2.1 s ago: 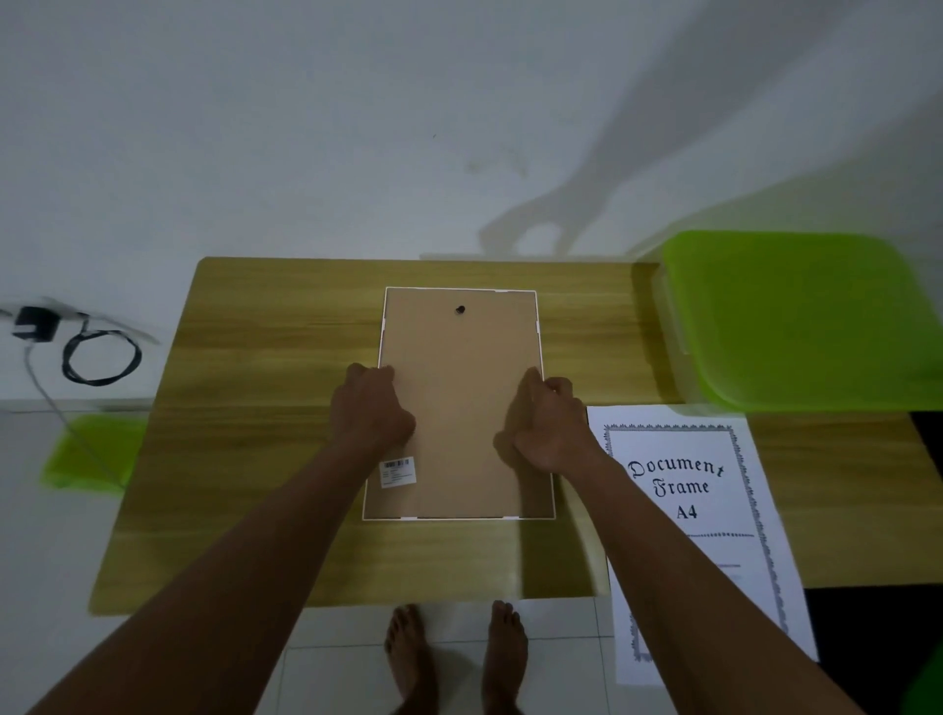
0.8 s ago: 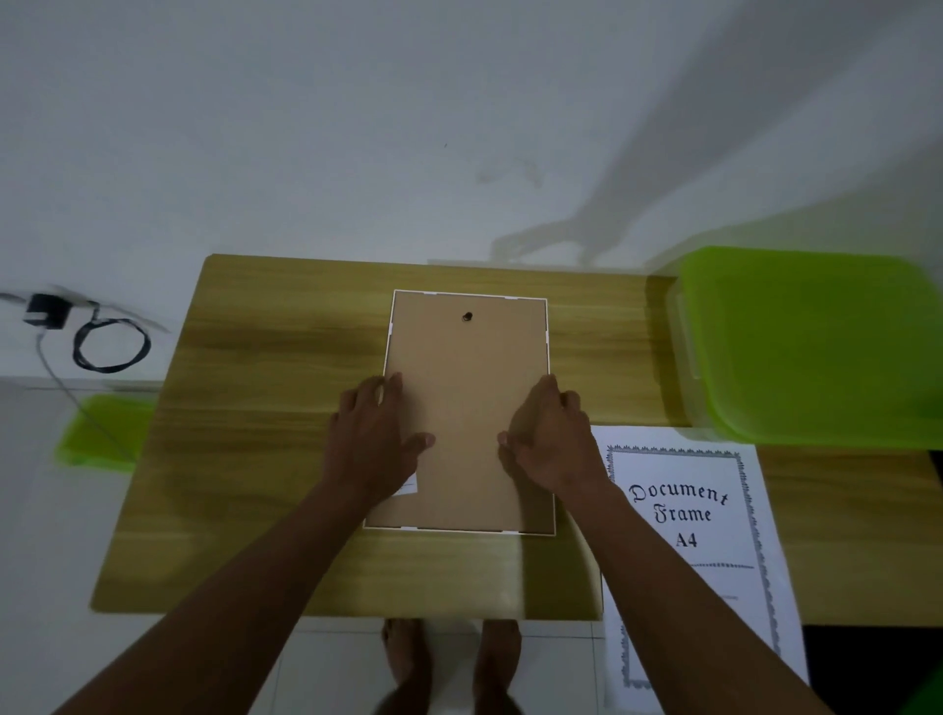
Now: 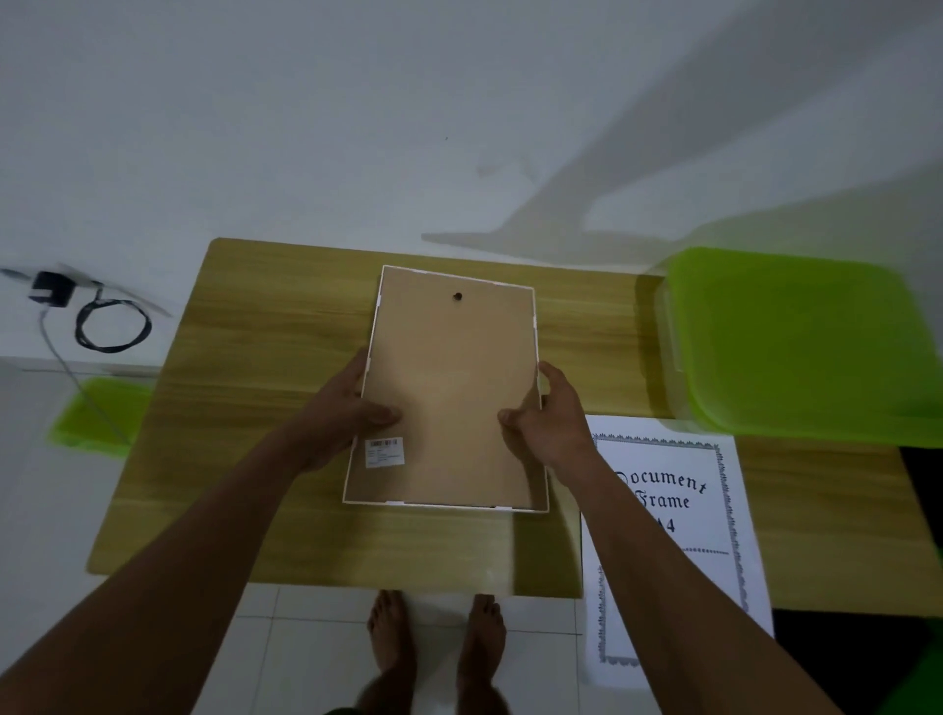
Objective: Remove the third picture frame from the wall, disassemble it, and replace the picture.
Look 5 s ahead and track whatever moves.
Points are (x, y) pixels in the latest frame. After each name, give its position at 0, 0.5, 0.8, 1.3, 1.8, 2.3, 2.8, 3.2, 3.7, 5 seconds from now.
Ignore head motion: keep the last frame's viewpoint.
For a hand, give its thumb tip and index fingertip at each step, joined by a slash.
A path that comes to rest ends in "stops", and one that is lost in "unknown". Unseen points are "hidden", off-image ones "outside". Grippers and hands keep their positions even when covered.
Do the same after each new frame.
white picture frame with truck picture: (451, 386) (456, 381) (502, 410) (504, 272) hidden hidden hidden hidden hidden hidden
left hand: (401, 423)/(406, 357) (424, 433)/(428, 296) (562, 503)/(517, 385) (254, 136)/outside unknown
right hand: (493, 416)/(534, 364) (450, 285)/(482, 291) (565, 313)/(548, 319) (877, 185)/outside unknown

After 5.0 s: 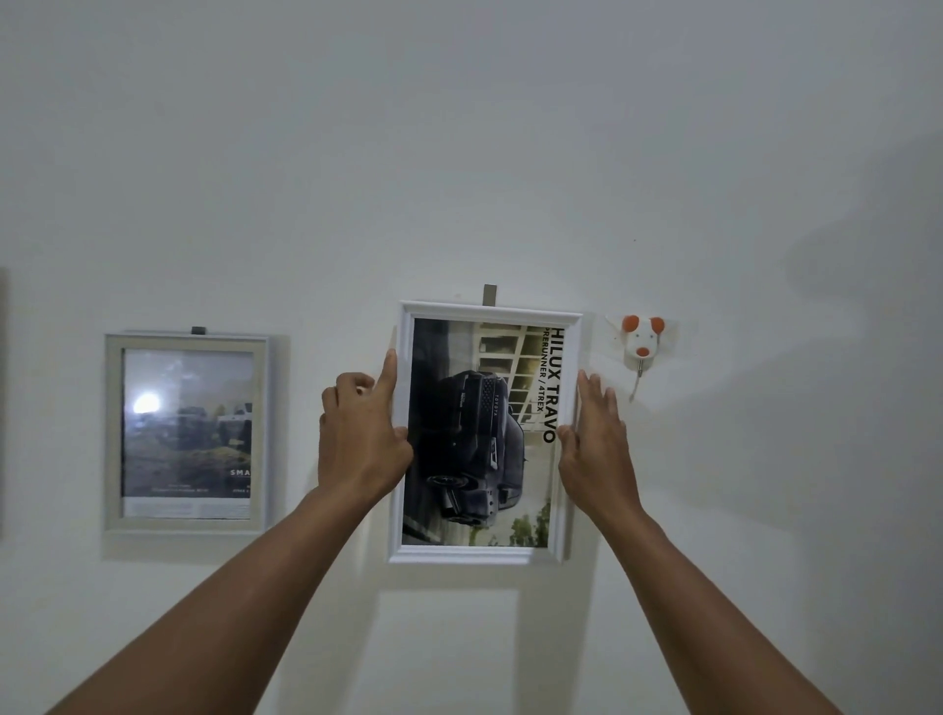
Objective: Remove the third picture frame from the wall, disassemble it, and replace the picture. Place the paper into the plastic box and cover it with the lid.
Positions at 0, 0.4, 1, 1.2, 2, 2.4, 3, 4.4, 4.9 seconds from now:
left hand: (402, 427)/(386, 347) (400, 428)/(384, 348) (403, 429)/(382, 351) (405, 428)/(380, 351) outside outside outside outside outside
right hand: (568, 423)/(585, 371) (567, 422)/(586, 368) (570, 419)/(587, 371) (570, 418)/(590, 372) outside outside outside outside outside

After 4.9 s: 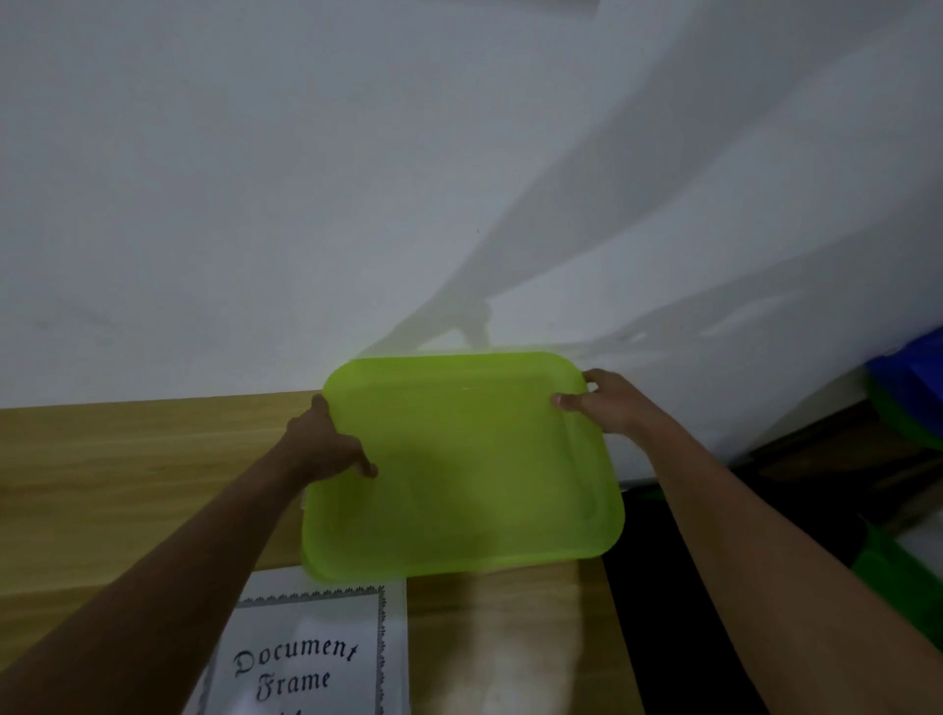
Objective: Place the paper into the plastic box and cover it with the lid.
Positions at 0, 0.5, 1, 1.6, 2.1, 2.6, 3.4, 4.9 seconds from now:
green plastic box lid: (461, 463) (459, 464) (461, 460) (464, 461) (458, 463) (459, 455) (445, 452) outside
left hand: (377, 472)/(335, 413) (386, 451)/(341, 407) (385, 450)/(340, 410) (386, 448)/(333, 404) (384, 448)/(331, 407) (385, 442)/(319, 389) (362, 426)/(300, 364) outside
right hand: (548, 400)/(572, 382) (551, 406)/(562, 389) (548, 406)/(560, 391) (549, 406)/(566, 395) (553, 409)/(568, 396) (555, 388)/(581, 379) (565, 424)/(583, 378) (85, 503)/(149, 461)

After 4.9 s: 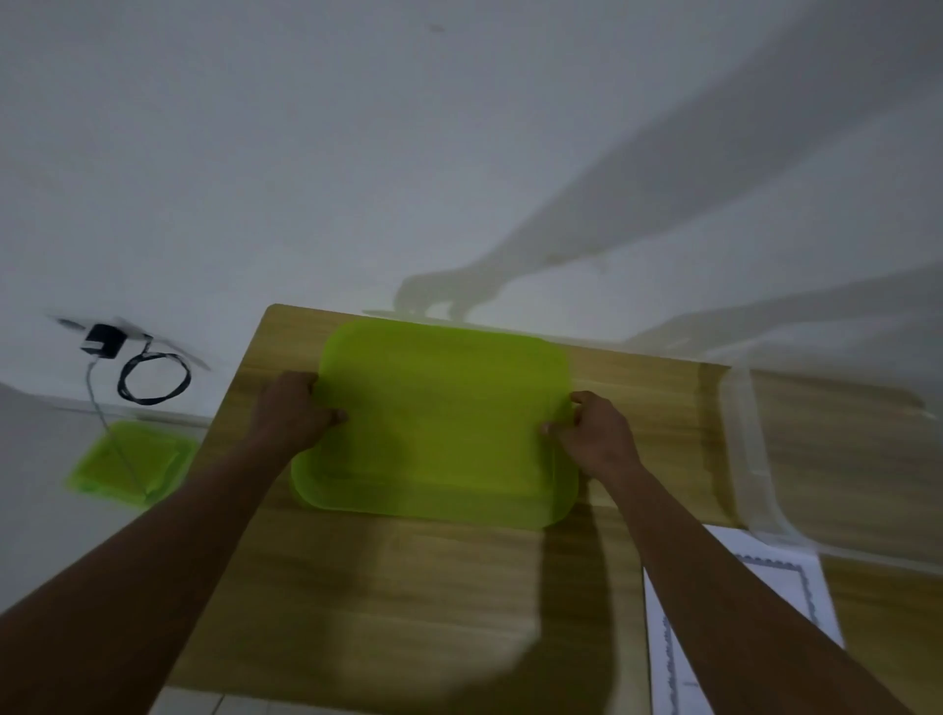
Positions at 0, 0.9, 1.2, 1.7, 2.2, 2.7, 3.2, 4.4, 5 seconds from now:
stack of Document Frame A4 papers: (759, 627) (759, 627) (736, 687) (739, 691) outside outside outside (915, 469) (853, 475)
left hand: (351, 415)/(319, 382) (709, 681)/(662, 635) outside/(676, 659) outside/(681, 686) outside/(656, 633) outside/(740, 657) outside (883, 571)/(782, 420) (857, 566)/(768, 411)
right hand: (540, 427)/(568, 399) outside outside (836, 714)/(873, 685) outside/(874, 684) outside/(917, 692) outside (941, 393)/(869, 364) (858, 431)/(819, 391)

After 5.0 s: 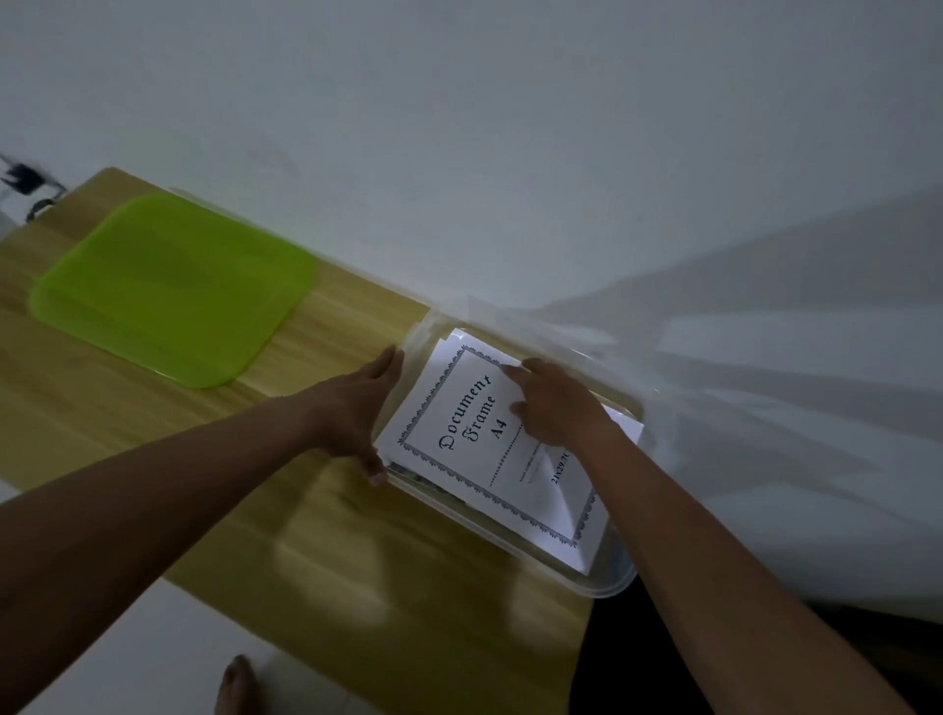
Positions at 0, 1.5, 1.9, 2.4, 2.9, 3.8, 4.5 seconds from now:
green plastic box lid: (174, 288) (181, 292) (172, 290) (285, 332) (492, 434) (520, 435) (520, 432)
left hand: (385, 485)/(403, 343) (90, 276)/(75, 248) (62, 267)/(82, 219) (141, 270)/(198, 216) (385, 383)/(391, 342) (407, 391)/(406, 334) (448, 430)/(424, 337)
right hand: (518, 401)/(509, 359) (234, 319)/(263, 326) (231, 326)/(292, 310) (373, 403)/(432, 368) (605, 506)/(651, 473) (617, 482)/(684, 464) (601, 478)/(684, 461)

